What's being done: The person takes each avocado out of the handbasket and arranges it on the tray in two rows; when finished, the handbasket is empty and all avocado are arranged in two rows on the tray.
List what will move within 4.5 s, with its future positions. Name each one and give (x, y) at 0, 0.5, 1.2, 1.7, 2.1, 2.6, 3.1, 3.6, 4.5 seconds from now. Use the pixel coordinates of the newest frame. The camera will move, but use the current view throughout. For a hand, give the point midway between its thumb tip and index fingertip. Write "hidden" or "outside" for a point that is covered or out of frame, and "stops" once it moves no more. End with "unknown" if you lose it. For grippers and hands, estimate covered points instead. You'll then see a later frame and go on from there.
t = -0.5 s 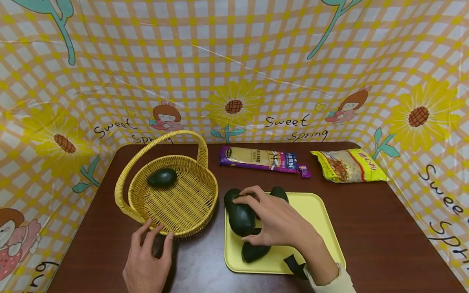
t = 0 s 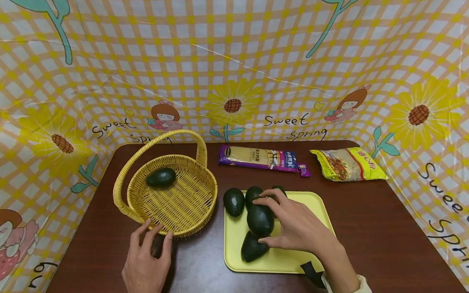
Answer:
dark green avocado: (260, 220) (274, 224) (277, 237) (268, 239) stops
dark green avocado: (254, 246) (254, 246) (250, 240) (243, 240) stops
right hand: (268, 221) (282, 225) (285, 237) (277, 240) (276, 241) (276, 237) (269, 227) (260, 217) (238, 209)

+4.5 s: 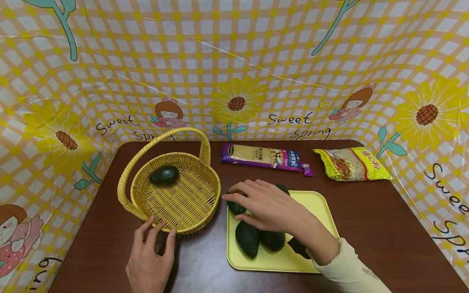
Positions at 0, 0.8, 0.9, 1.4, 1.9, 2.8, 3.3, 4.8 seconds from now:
right hand: (242, 207) (223, 202) (220, 202) (205, 201) (192, 199) (177, 190) (173, 185) (175, 181)

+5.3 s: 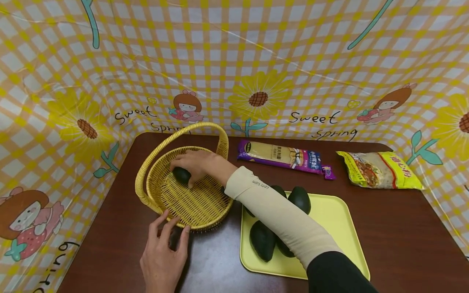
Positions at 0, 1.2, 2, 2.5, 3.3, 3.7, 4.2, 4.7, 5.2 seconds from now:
dark green avocado: (182, 174) (191, 174) (198, 176) (209, 185) (226, 196) (229, 202) (237, 206) (246, 208) (258, 210)
right hand: (193, 178) (200, 180) (204, 182) (214, 189) (231, 200) (233, 206) (239, 209) (248, 211) (261, 212)

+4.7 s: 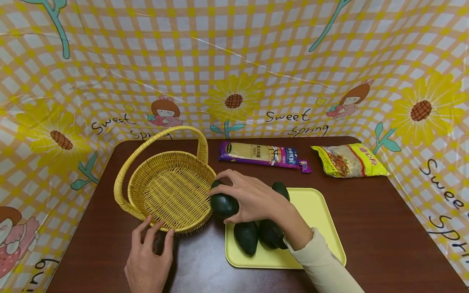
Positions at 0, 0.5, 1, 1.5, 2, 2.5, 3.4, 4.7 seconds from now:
dark green avocado: (224, 203) (236, 205) (245, 206) (254, 209) (263, 212) (273, 216) (289, 223) (288, 235)
right hand: (228, 208) (240, 207) (250, 210) (260, 213) (269, 215) (278, 218) (295, 224) (293, 239)

